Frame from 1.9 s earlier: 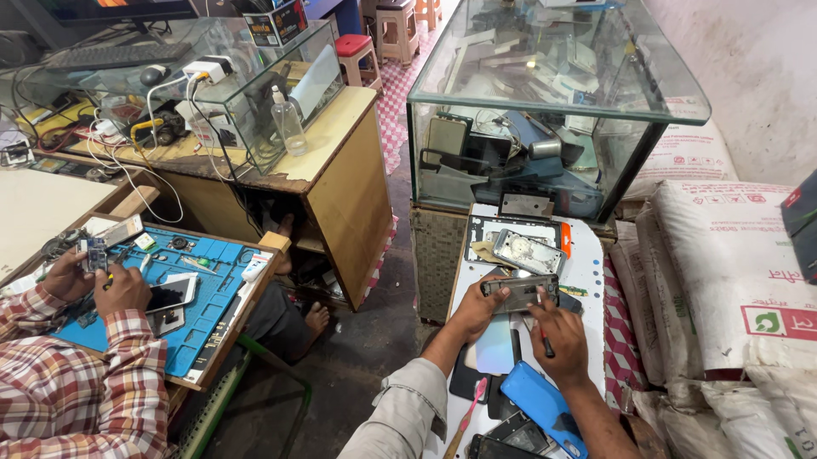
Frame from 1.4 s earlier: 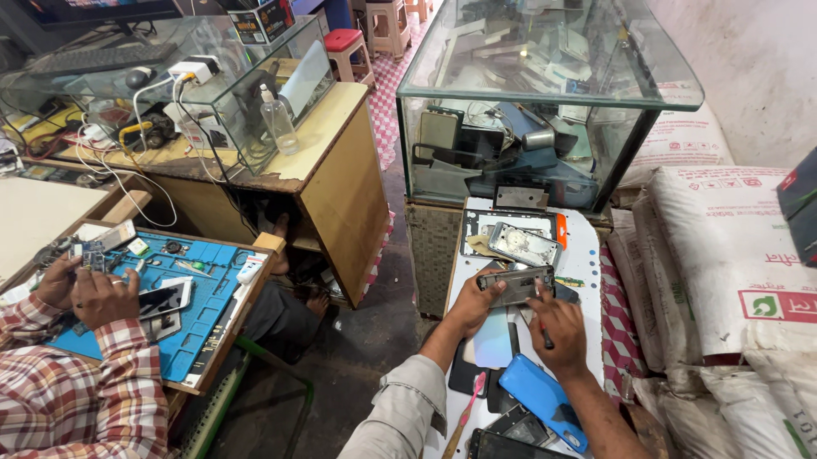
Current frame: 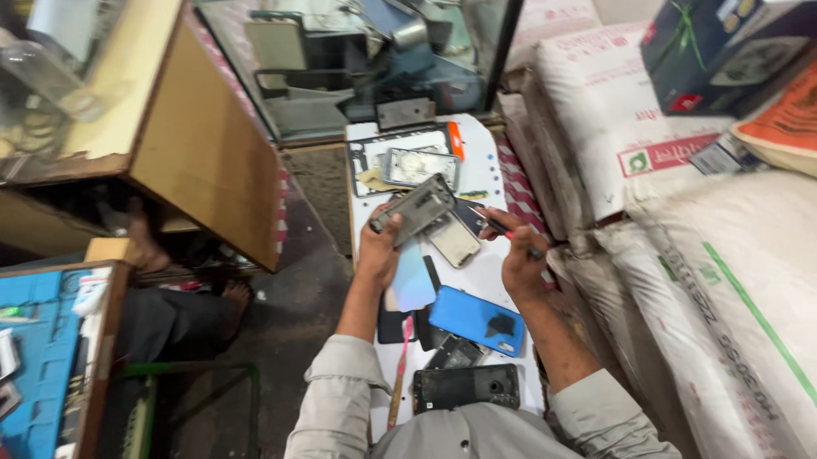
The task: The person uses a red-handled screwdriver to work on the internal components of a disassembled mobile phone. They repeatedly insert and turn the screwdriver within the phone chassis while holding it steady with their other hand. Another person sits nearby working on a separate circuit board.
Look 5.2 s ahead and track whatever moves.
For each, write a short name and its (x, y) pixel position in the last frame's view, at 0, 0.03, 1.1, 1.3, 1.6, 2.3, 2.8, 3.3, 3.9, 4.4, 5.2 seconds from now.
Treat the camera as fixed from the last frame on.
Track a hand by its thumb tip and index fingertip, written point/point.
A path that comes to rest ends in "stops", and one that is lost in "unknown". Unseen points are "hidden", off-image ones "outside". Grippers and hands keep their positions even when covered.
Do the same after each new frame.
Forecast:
grey phone chassis: (412, 210) (412, 211) (624, 316) (632, 308) (597, 286) (580, 279) stops
red-handled screwdriver: (508, 235) (517, 238) (692, 343) (685, 347) (641, 312) (624, 296) stops
pink toothbrush: (401, 367) (401, 367) (401, 367) (401, 367) (401, 367) (401, 367) (401, 367) (401, 367) (401, 367) (401, 373) (408, 350)
left hand: (399, 216)/(398, 204) (397, 216)/(397, 204) (476, 357)/(469, 332) (438, 355)/(427, 336) (425, 347)/(411, 324) (422, 330)/(412, 323) (425, 330)/(415, 330) (429, 330)/(417, 330) (435, 335)/(419, 335) (430, 336)/(418, 341) (425, 330)/(420, 336)
right hand: (521, 230)/(491, 213) (536, 233)/(499, 216) (677, 323)/(666, 323) (674, 323)/(669, 318) (629, 288)/(626, 289) (613, 266)/(610, 269) (609, 266)/(606, 269) (608, 267)/(606, 268) (607, 268)/(604, 270) (606, 279)/(602, 278) (606, 279)/(603, 277)

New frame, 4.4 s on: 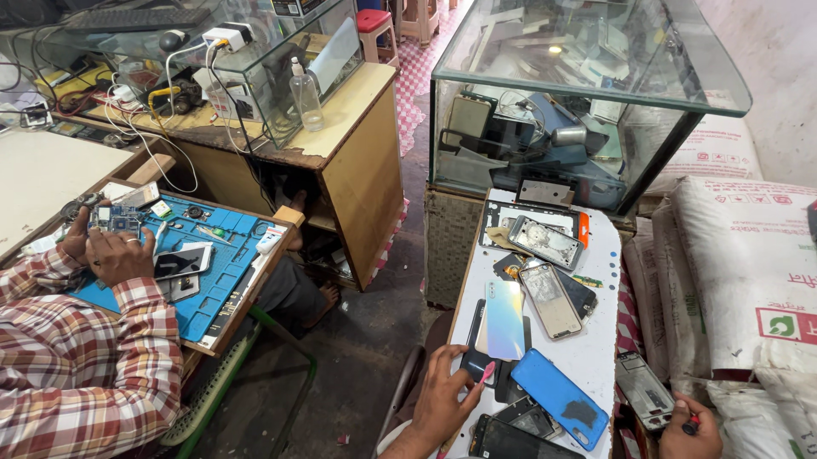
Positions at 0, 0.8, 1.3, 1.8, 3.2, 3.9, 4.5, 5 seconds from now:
grey phone chassis: (643, 389) (644, 389) (644, 390) (644, 391) (645, 390) (646, 390) (644, 389) (642, 364)
red-handled screwdriver: (692, 419) (690, 420) (691, 421) (692, 421) (693, 420) (694, 421) (693, 420) (679, 391)
left hand: (480, 389)/(467, 390) (476, 382)/(469, 386) (475, 379)/(471, 383) (474, 375)/(468, 385) (476, 403)/(463, 405) (476, 404)/(465, 410) (478, 386)/(457, 400) (518, 323)/(514, 317)
right hand: (678, 395)/(673, 394) (679, 397)/(675, 393) (679, 396)/(675, 394) (679, 399)/(677, 395) (680, 397)/(676, 395) (680, 398)/(677, 396) (680, 396)/(675, 396) (665, 369)/(670, 367)

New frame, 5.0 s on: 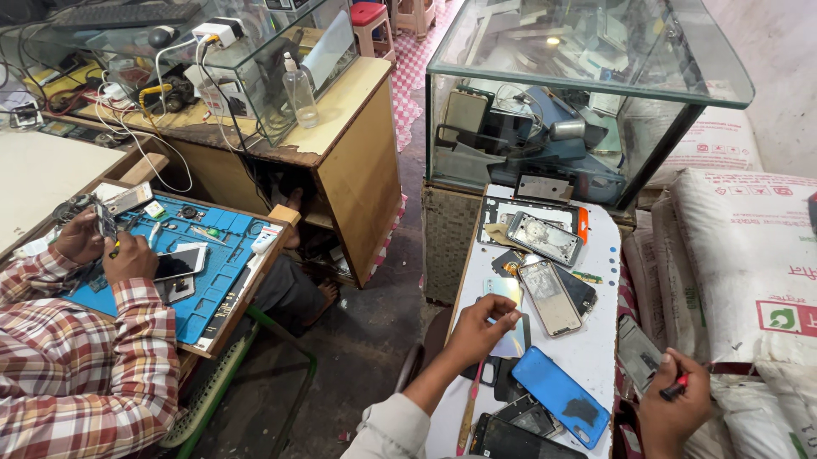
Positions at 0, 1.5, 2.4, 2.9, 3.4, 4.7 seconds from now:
grey phone chassis: (642, 356) (528, 288) (528, 295) stops
red-handled screwdriver: (679, 382) (573, 330) (543, 335) (545, 334) (539, 340) (538, 338)
left hand: (516, 316)/(513, 310) (507, 277)/(519, 275) (515, 288)/(521, 277) stops
right hand: (665, 361)/(670, 358) (568, 321)/(564, 292) (533, 324)/(538, 307) stops

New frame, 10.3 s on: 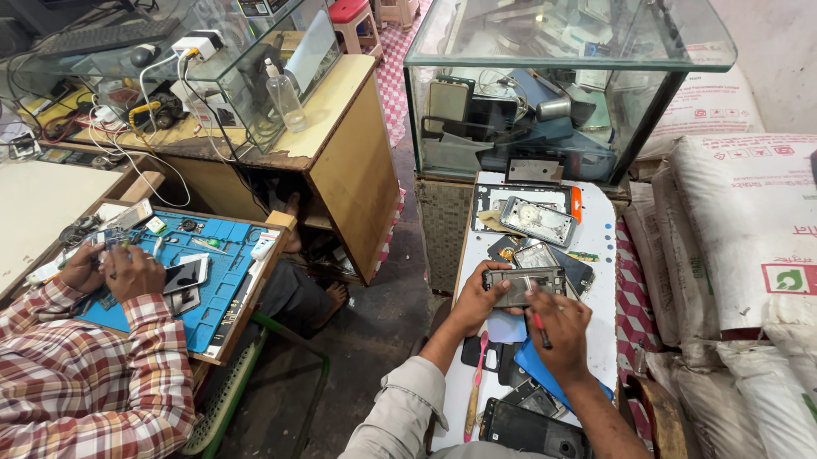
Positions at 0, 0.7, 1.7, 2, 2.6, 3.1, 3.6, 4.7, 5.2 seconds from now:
grey phone chassis: (525, 287) (524, 286) (525, 286) (523, 284) (525, 296) (516, 278) (527, 287) (529, 283) (546, 299)
red-handled screwdriver: (537, 323) (539, 325) (543, 323) (543, 322) (550, 329) (531, 321) (550, 326) (576, 319) (595, 318)
left hand: (507, 282)/(507, 270) (508, 282)/(508, 269) (509, 281)/(508, 269) (507, 283)/(506, 270) (512, 293)/(511, 278) (504, 277)/(500, 259) (517, 287)/(514, 270) (513, 281)/(513, 273) (529, 295)/(533, 291)
right hand: (528, 316)/(528, 294) (531, 316)/(530, 294) (532, 316)/(532, 294) (532, 315)/(531, 291) (541, 322)/(540, 299) (523, 313)/(522, 293) (542, 316)/(541, 291) (569, 305)/(575, 286) (581, 305)/(591, 290)

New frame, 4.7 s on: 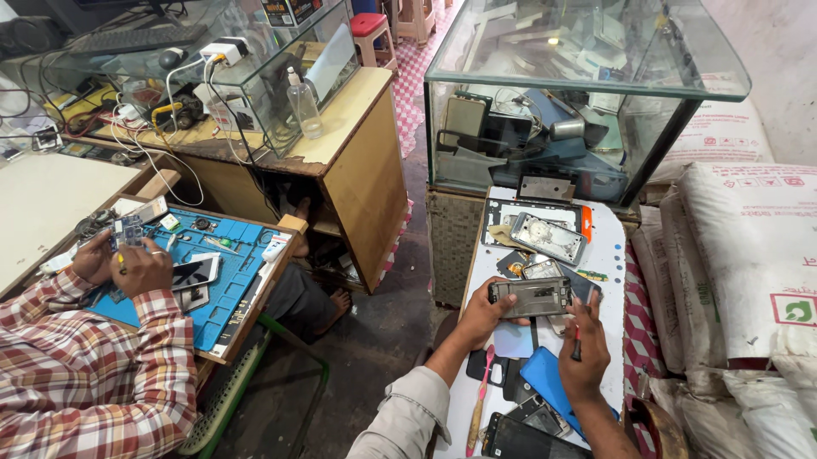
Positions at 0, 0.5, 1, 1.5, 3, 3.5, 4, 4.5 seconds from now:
grey phone chassis: (530, 297) (546, 314) (537, 324) (535, 324) (534, 326) (533, 325) (535, 325) (542, 324)
red-handled screwdriver: (576, 335) (594, 335) (589, 336) (589, 333) (586, 329) (585, 331) (586, 329) (598, 330)
left hand: (514, 294)/(514, 287) (530, 309)/(533, 305) (429, 335)/(414, 312) (443, 351)/(437, 344) (299, 321)/(308, 321) (116, 232)/(134, 254) (119, 232)/(137, 255) (173, 241)/(158, 262)

